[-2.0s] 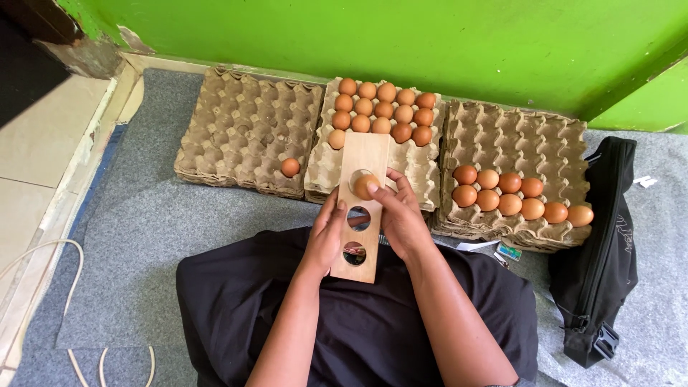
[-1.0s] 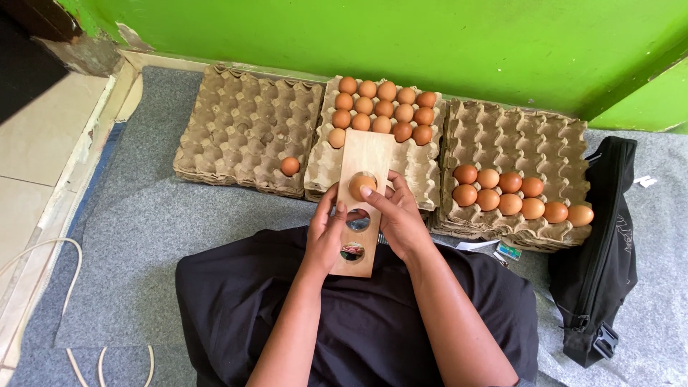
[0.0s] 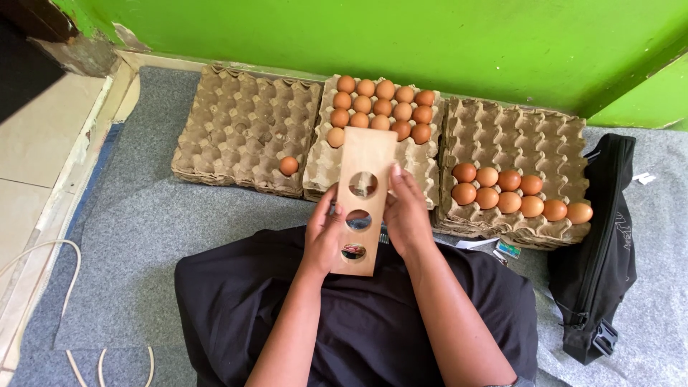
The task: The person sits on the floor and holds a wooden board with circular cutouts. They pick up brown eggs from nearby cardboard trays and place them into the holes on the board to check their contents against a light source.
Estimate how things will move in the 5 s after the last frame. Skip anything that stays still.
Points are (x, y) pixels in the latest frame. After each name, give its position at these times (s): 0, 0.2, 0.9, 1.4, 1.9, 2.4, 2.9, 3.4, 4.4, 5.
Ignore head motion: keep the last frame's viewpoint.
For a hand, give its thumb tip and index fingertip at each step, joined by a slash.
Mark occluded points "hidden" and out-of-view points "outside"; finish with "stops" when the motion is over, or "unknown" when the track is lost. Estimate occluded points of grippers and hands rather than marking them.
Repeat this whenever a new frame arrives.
wooden board with three holes: (360, 202) (336, 191) (331, 191) (337, 188) (337, 185) (338, 184) (340, 182) (338, 183) (349, 185) (346, 185)
brown egg: (393, 182) (402, 181) (384, 181) (377, 177) (377, 173) (366, 180) (341, 195) (340, 196) (349, 201) (348, 199)
left hand: (337, 205)/(339, 182) (316, 194)/(315, 174) (308, 186)/(307, 170) (329, 194)/(312, 168) (349, 234)/(320, 175) (315, 191)/(339, 178) (318, 193)/(341, 181) (318, 191)/(334, 178) (328, 193)/(337, 176) (322, 192)/(331, 177)
right hand: (393, 170)/(387, 169) (410, 166)/(402, 165) (382, 186)/(390, 164) (376, 188)/(383, 161) (380, 184)/(384, 164) (363, 188)/(374, 163) (337, 207)/(346, 182) (337, 211)/(343, 181) (346, 198)/(355, 181) (362, 187)/(371, 166)

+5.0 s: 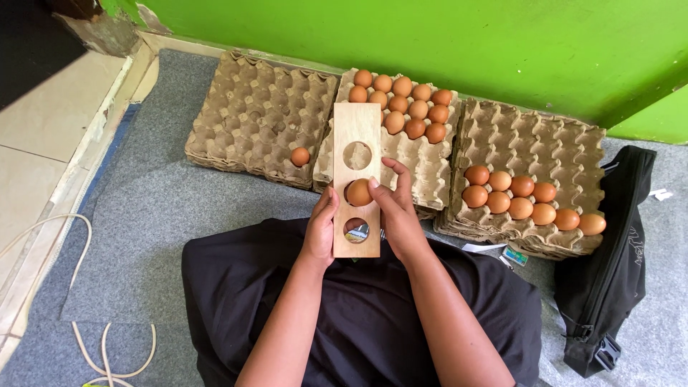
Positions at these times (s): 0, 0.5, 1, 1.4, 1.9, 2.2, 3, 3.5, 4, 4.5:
wooden board with three holes: (358, 180) (356, 180) (355, 179) (355, 179) (329, 171) (329, 170) (337, 171) (350, 172) (347, 172) (343, 170)
brown egg: (359, 192) (356, 193) (355, 192) (356, 191) (412, 171) (415, 179) (361, 187) (353, 187) (348, 185) (346, 184)
left hand: (334, 185)/(343, 171) (335, 184)/(341, 169) (334, 184)/(340, 166) (335, 185)/(339, 166) (310, 183)/(316, 168) (312, 179)/(322, 165) (312, 182)/(338, 172) (324, 183)/(353, 176) (321, 187)/(349, 180) (321, 183)/(348, 178)
right hand: (374, 181)/(385, 162) (368, 186)/(385, 160) (359, 189)/(382, 160) (348, 204)/(357, 178) (433, 167)/(403, 164) (436, 165)/(404, 159) (349, 200)/(366, 173) (345, 199)/(357, 176) (335, 208)/(369, 166) (325, 231)/(364, 171)

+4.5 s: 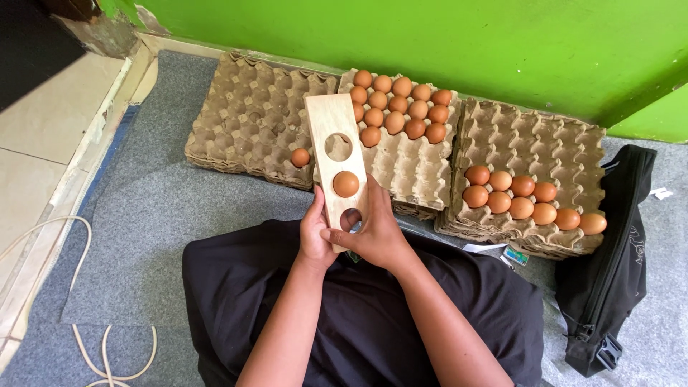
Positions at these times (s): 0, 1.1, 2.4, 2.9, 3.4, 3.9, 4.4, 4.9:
wooden board with three holes: (342, 170) (373, 148) (342, 173) (349, 178) (358, 179) (344, 182) (350, 178) (344, 175)
brown egg: (345, 184) (333, 188) (315, 213) (326, 219) (331, 225) (376, 182) (386, 177) (370, 182)
left hand: (320, 183)/(347, 179) (315, 182)/(332, 169) (308, 211)/(328, 161) (325, 213)/(336, 161) (329, 215)/(336, 170) (314, 183)/(332, 162) (333, 191)/(335, 165) (319, 181)/(347, 172)
right hand: (324, 232)/(364, 171) (349, 209)/(394, 155) (349, 235)/(368, 170) (346, 241)/(370, 160) (329, 242)/(326, 209) (366, 196)/(381, 168) (389, 182)/(392, 163) (369, 189)/(375, 168)

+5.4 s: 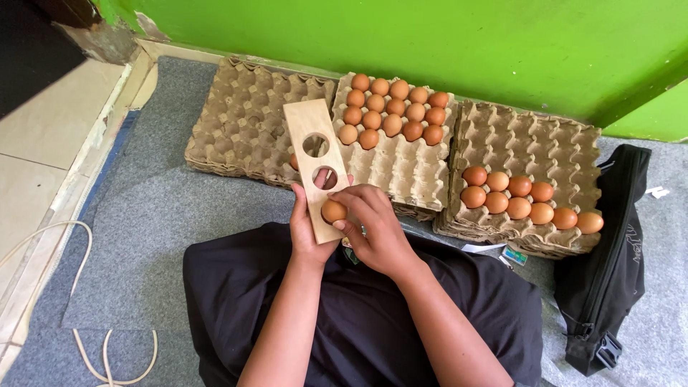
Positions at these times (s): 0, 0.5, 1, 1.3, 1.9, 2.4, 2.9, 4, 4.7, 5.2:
brown egg: (334, 211) (332, 211) (329, 213) (336, 218) (339, 221) (341, 223) (340, 226) (343, 217) stops
left hand: (291, 178)/(329, 164) (290, 177)/(327, 161) (288, 181)/(317, 163) (294, 186)/(323, 168) (296, 190)/(326, 170) (300, 186)/(330, 169) (297, 186)/(331, 168) (316, 188)/(311, 166) (326, 192)/(317, 168) (326, 190)/(318, 168)
right hand: (334, 222)/(331, 200) (331, 221)/(329, 201) (360, 192)/(351, 185) (335, 226)/(340, 201) (335, 226)/(337, 210) (334, 235)/(338, 211) (332, 239)/(334, 212) (340, 221)/(345, 206) (341, 221)/(344, 208) (340, 223)/(348, 203)

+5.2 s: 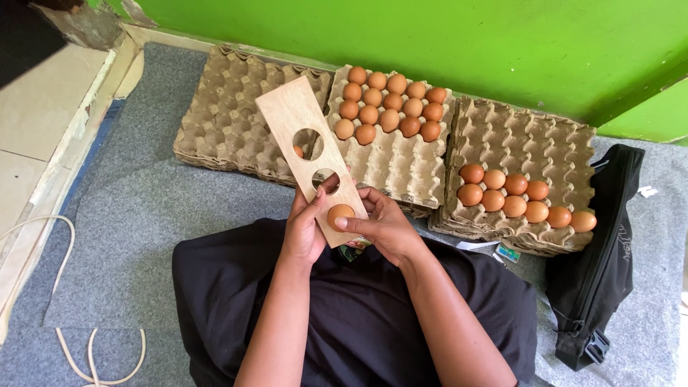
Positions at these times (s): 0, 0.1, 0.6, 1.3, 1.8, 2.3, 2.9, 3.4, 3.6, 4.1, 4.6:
wooden board with three holes: (317, 162) (318, 162) (325, 166) (334, 170) (338, 172) (315, 164) (326, 167) (314, 164) stops
brown egg: (342, 217) (342, 218) (342, 221) (341, 226) (343, 227) (337, 217) (339, 221) (337, 212) (336, 210) (336, 206) (354, 195)
left hand: (323, 186)/(315, 163) (325, 187)/(316, 162) (327, 189)/(322, 163) (332, 190)/(330, 168) (332, 197)/(331, 172) (319, 185)/(315, 163) (325, 186)/(320, 164) (315, 178)/(307, 156) (304, 180)/(301, 159) (296, 173)/(300, 157) (291, 179)/(316, 162)
right hand: (337, 221)/(346, 200) (337, 223)/(346, 201) (335, 225)/(344, 204) (331, 238)/(337, 218) (330, 239)/(336, 221) (331, 223)/(333, 210) (335, 225)/(336, 213) (341, 206)/(344, 197) (336, 217)/(354, 181) (333, 218)/(333, 193) (353, 200)/(358, 178)

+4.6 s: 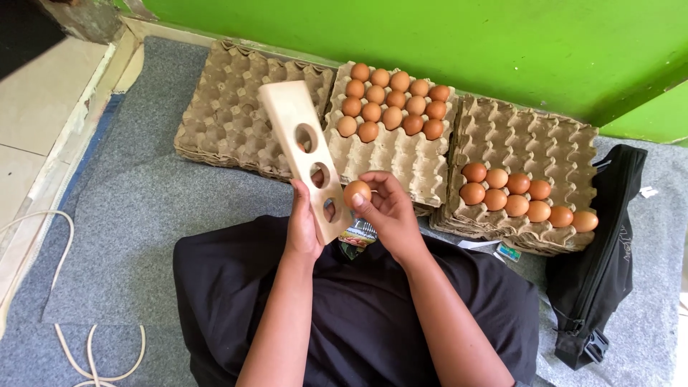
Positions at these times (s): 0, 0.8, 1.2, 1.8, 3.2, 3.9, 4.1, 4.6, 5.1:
wooden board with three holes: (312, 161) (316, 159) (318, 160) (323, 162) (318, 164) (345, 168) (351, 172) stops
brown egg: (357, 193) (338, 208) (334, 210) (336, 212) (336, 209) (356, 187) (354, 188) (350, 190) (350, 193)
left hand: (294, 176)/(319, 160) (293, 174)/(329, 162) (293, 170)/(331, 159) (300, 171)/(338, 164) (325, 184)/(325, 169) (330, 188)/(344, 175) (341, 193)/(347, 175) (335, 183)/(349, 171) (330, 183)/(347, 177)
right hand: (356, 198)/(361, 177) (338, 220)/(337, 193) (338, 220)/(331, 203) (338, 220)/(334, 211) (337, 223)/(331, 199) (354, 198)/(362, 175) (350, 200)/(357, 180) (347, 206)/(355, 178) (378, 183)/(376, 166)

